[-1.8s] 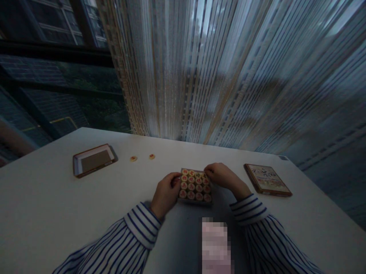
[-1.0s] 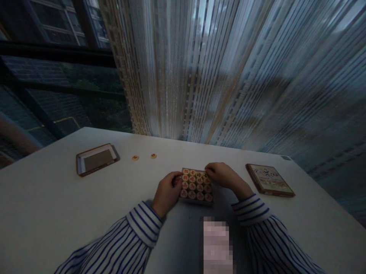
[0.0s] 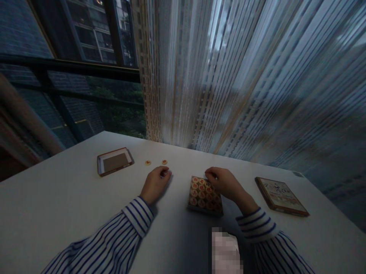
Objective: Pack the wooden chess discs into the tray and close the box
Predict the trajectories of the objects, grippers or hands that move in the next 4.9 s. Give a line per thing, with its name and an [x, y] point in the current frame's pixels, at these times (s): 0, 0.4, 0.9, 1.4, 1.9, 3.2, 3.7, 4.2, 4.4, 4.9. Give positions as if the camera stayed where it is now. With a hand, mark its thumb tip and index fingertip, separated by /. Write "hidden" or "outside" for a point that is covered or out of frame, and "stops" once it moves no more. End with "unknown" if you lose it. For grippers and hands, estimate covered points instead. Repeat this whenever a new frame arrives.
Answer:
round wooden chess disc: [165, 162] [165, 162] [165, 162] [169, 162] [182, 167] [198, 182] [198, 183] [199, 185] [199, 183] [197, 181]
left hand: [171, 172]/[169, 170] [165, 166]/[162, 160] [165, 163]/[165, 159] [170, 164]/[170, 158] [183, 170]/[183, 161] [198, 187]/[199, 178] [198, 190]/[200, 181] [198, 190]/[199, 181] [198, 189]/[198, 180] [198, 183]/[197, 178]
right hand: [207, 174]/[204, 176] [188, 172]/[186, 173] [179, 169]/[178, 169] [186, 171]/[184, 170] [193, 173]/[189, 171] [199, 183]/[198, 181] [200, 183]/[201, 185] [201, 183]/[199, 185] [201, 184]/[197, 182] [201, 185]/[196, 180]

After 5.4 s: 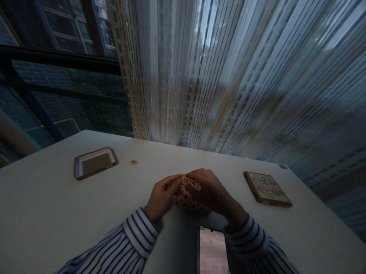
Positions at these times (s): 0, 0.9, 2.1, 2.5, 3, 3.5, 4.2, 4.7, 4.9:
round wooden chess disc: [186, 180] [192, 176] [200, 177] [200, 178] stops
left hand: [183, 180]/[184, 177] [176, 178]/[177, 178] [180, 184]/[182, 180] stops
right hand: [187, 185]/[185, 179] [193, 180]/[191, 174] [200, 178]/[199, 177] [199, 180]/[198, 179] stops

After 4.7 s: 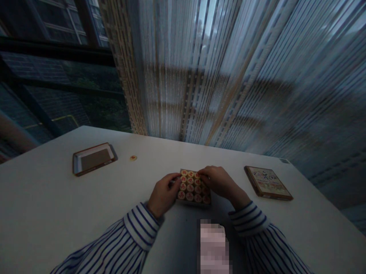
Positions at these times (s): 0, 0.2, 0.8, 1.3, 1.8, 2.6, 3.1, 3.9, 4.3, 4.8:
left hand: [181, 179]/[182, 176] [181, 180]/[182, 176] [181, 180]/[182, 176] [179, 181]/[181, 176] [179, 183]/[182, 176] [178, 183]/[181, 176] [178, 182]/[181, 176] [176, 178]/[177, 180] [174, 176]/[176, 177] [172, 180]/[172, 185]
right hand: [201, 175]/[198, 176] [200, 175]/[197, 175] [200, 175]/[197, 175] [208, 173]/[207, 178] [207, 174]/[207, 179] [207, 174]/[207, 180] [208, 173]/[206, 175] [206, 168]/[205, 172] [203, 170]/[201, 173] [202, 171]/[201, 174]

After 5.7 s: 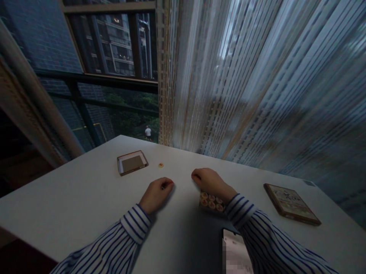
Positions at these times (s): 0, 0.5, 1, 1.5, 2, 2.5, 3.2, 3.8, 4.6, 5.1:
round wooden chess disc: [161, 165] [161, 165] [161, 165] [161, 165] [161, 165] [161, 165] [166, 163] [179, 167] [191, 173] [203, 180]
left hand: [173, 184]/[174, 187] [166, 177]/[166, 178] [163, 173]/[161, 167] [162, 169]/[161, 163] [162, 166]/[160, 162] [161, 165]/[160, 162] [166, 165]/[165, 159] [179, 170]/[179, 164] [190, 177]/[190, 170] [204, 184]/[203, 177]
right hand: [194, 176]/[192, 179] [184, 173]/[184, 176] [177, 172]/[178, 173] [172, 169]/[171, 169] [171, 165]/[169, 167] [169, 165]/[168, 168] [169, 161]/[165, 163] [181, 165]/[178, 166] [195, 172]/[190, 170] [208, 181]/[203, 177]

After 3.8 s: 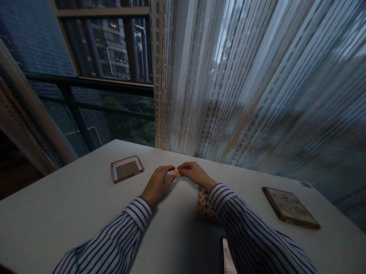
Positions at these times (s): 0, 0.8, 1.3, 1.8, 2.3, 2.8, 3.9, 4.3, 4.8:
round wooden chess disc: [176, 172] [189, 180] [202, 187] [210, 186] [216, 187] [218, 185] [226, 187] [226, 189] [226, 191]
left hand: [175, 176]/[175, 169] [187, 184]/[187, 176] [202, 191]/[200, 183] [208, 189]/[207, 182] [214, 190]/[214, 183] [201, 184]/[201, 184] [200, 193]/[203, 189] stops
right hand: [178, 171]/[175, 172] [192, 178]/[187, 176] [206, 188]/[201, 184] [212, 191]/[209, 184] [216, 193]/[211, 183] [219, 191]/[215, 183] [227, 191]/[224, 187] [227, 192]/[224, 188] [226, 193]/[224, 191]

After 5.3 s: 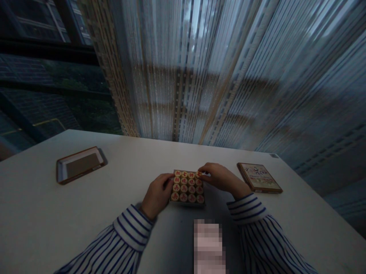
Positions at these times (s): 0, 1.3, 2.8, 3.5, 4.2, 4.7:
left hand: [172, 180]/[176, 176] [172, 180]/[175, 176] [176, 200]/[176, 183] [176, 201]/[178, 183] [184, 198]/[183, 182] [185, 197]/[185, 184]
right hand: [200, 176]/[198, 175] [200, 176]/[198, 175] [205, 205]/[202, 189] [203, 205]/[199, 190] [201, 199]/[197, 185] [198, 198]/[195, 188]

